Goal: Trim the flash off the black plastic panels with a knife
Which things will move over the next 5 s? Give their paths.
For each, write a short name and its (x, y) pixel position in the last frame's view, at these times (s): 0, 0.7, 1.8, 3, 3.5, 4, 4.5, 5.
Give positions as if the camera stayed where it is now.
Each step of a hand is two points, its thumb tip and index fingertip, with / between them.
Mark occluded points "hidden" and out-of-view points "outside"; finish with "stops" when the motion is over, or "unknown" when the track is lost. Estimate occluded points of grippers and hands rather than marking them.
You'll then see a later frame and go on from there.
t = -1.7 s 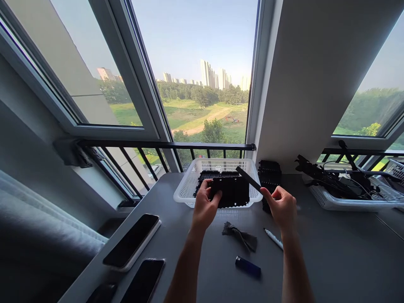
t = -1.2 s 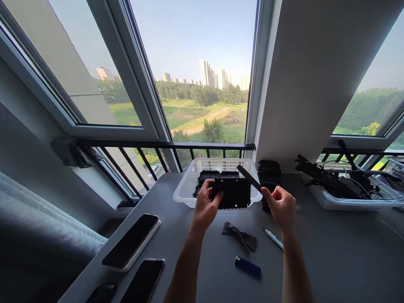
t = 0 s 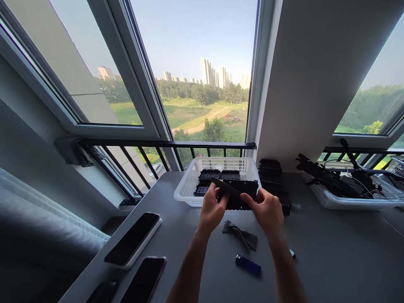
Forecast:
black plastic panel: (239, 194) (234, 193) (236, 202) (243, 199) (242, 205) (245, 207) (244, 205) (236, 195)
flat file-like blade with black and yellow handle: (242, 197) (249, 193) (266, 191) (271, 191) (265, 191) (267, 191) (266, 191) (252, 193)
left hand: (230, 192)/(227, 185) (227, 191)/(223, 185) (235, 197)/(229, 183) (240, 201)/(234, 186) (243, 197)/(239, 191) (246, 200)/(241, 194) (246, 201)/(240, 192) (236, 196)/(231, 188)
right hand: (246, 194)/(260, 206) (250, 193)/(264, 205) (253, 195)/(257, 198) (258, 190)/(260, 190) (255, 190)/(257, 193) (257, 190)/(259, 196) (255, 190)/(258, 198) (252, 193)/(254, 213)

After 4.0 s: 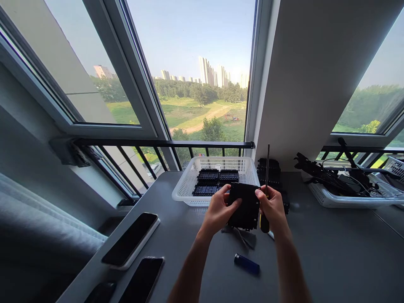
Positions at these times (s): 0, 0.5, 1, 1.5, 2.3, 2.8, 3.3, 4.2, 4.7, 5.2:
black plastic panel: (243, 206) (242, 205) (234, 195) (234, 194) (233, 195) (230, 195) (232, 197) (224, 189) (237, 196) (233, 191)
flat file-like blade with black and yellow handle: (266, 190) (264, 190) (250, 192) (247, 193) (243, 195) (250, 192) (248, 192) (251, 200) (261, 191) (259, 190)
left hand: (244, 200)/(239, 193) (244, 201)/(239, 192) (235, 195)/(230, 187) (233, 195)/(230, 188) (234, 195)/(228, 188) (232, 194)/(225, 186) (233, 195)/(226, 186) (222, 185)/(212, 174) (233, 194)/(228, 185) (230, 190)/(222, 182)
right hand: (255, 189)/(258, 195) (254, 190)/(256, 197) (250, 192)/(252, 213) (246, 194)/(253, 213) (242, 196)/(247, 216) (249, 193)/(252, 211) (250, 193)/(251, 208) (239, 199)/(242, 204) (253, 190)/(253, 193) (260, 187)/(264, 201)

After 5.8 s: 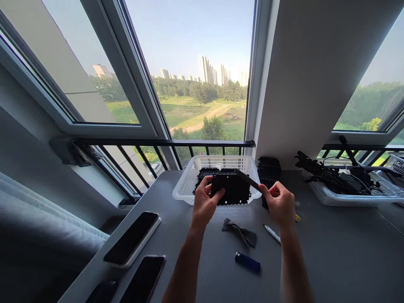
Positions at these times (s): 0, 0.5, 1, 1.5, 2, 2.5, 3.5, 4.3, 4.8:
black plastic panel: (230, 189) (234, 190) (235, 192) (236, 192) (232, 191) (228, 189) (230, 190) (237, 193) (244, 196)
flat file-like blade with black and yellow handle: (262, 190) (253, 192) (249, 194) (250, 194) (256, 191) (263, 190) (262, 189) (250, 193) (265, 187)
left hand: (228, 189)/(220, 181) (230, 190)/(222, 182) (231, 190)/(224, 182) (231, 190)/(224, 182) (229, 189)/(220, 181) (226, 188)/(218, 180) (228, 189)/(220, 180) (232, 191)/(226, 182) (240, 195)/(235, 185)
right hand: (260, 186)/(271, 199) (252, 189)/(264, 200) (250, 189)/(262, 201) (251, 189)/(262, 201) (256, 188)/(268, 201) (260, 186)/(271, 200) (260, 186)/(272, 200) (251, 189)/(262, 202) (251, 188)/(265, 182)

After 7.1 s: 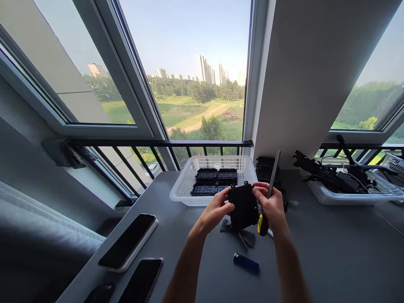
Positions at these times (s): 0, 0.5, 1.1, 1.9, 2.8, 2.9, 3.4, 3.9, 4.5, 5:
black plastic panel: (243, 206) (234, 198) (232, 197) (229, 196) (230, 196) (229, 196) (229, 196) (240, 206) (240, 206) (235, 194)
flat file-like blade with black and yellow handle: (270, 194) (261, 194) (239, 198) (239, 197) (241, 197) (243, 195) (246, 193) (262, 195) (262, 195) (254, 197)
left hand: (238, 205)/(242, 193) (233, 192)/(229, 189) (232, 191)/(227, 187) (228, 190)/(224, 186) (228, 190)/(225, 186) (227, 190)/(224, 185) (228, 190)/(224, 186) (238, 199)/(238, 193) (237, 201)/(241, 193) (233, 189)/(230, 184)
right hand: (253, 188)/(252, 186) (252, 187)/(252, 194) (236, 197)/(240, 212) (237, 197)/(239, 210) (240, 196)/(243, 210) (242, 195)/(244, 209) (244, 193)/(245, 206) (247, 189)/(252, 192) (247, 192)/(254, 193) (244, 198)/(241, 200)

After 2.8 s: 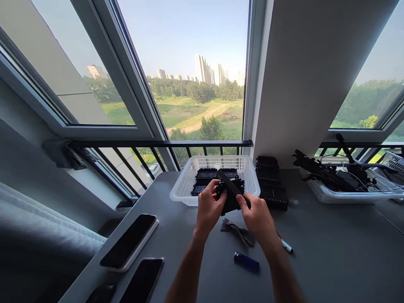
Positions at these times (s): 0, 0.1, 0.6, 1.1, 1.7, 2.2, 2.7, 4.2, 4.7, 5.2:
black plastic panel: (230, 195) (229, 195) (229, 196) (240, 205) (239, 205) (235, 193) (235, 187) (237, 187) (233, 183) (234, 183)
flat file-like blade with black and yellow handle: (241, 196) (243, 194) (246, 192) (261, 194) (262, 194) (253, 196) (247, 200) (263, 193) (258, 195) (248, 198)
left hand: (228, 190)/(225, 185) (227, 190)/(224, 185) (228, 189)/(224, 185) (238, 198)/(238, 193) (237, 200)/(240, 192) (233, 189)/(229, 184) (225, 181)/(231, 180) (229, 187)/(230, 177) (226, 190)/(223, 177) (224, 185)/(221, 182)
right hand: (240, 195)/(243, 209) (242, 194)/(244, 208) (244, 192)/(245, 205) (247, 188)/(252, 191) (246, 192)/(253, 192) (244, 197)/(241, 199) (242, 198)/(239, 188) (251, 186)/(253, 195) (254, 192)/(262, 209) (244, 196)/(249, 210)

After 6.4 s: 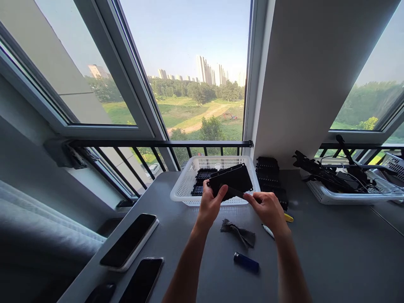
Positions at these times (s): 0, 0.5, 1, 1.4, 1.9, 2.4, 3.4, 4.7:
black plastic panel: (230, 183) (227, 183) (229, 187) (228, 187) (229, 188) (232, 189) (243, 179) (227, 197)
flat file-like blade with black and yellow handle: (249, 198) (253, 198) (258, 197) (259, 198) (261, 198) (267, 193) (256, 201) (256, 196)
left hand: (226, 184)/(218, 181) (224, 183)/(216, 179) (222, 184)/(218, 180) (220, 184)/(217, 180) (221, 184)/(217, 180) (225, 185)/(221, 183) (245, 199)/(243, 196) (224, 196)/(209, 190)
right hand: (245, 196)/(252, 210) (249, 195)/(254, 209) (255, 195)/(262, 209) (256, 195)/(263, 210) (258, 196)/(266, 210) (253, 193)/(260, 199) (246, 189)/(244, 186) (253, 196)/(258, 206)

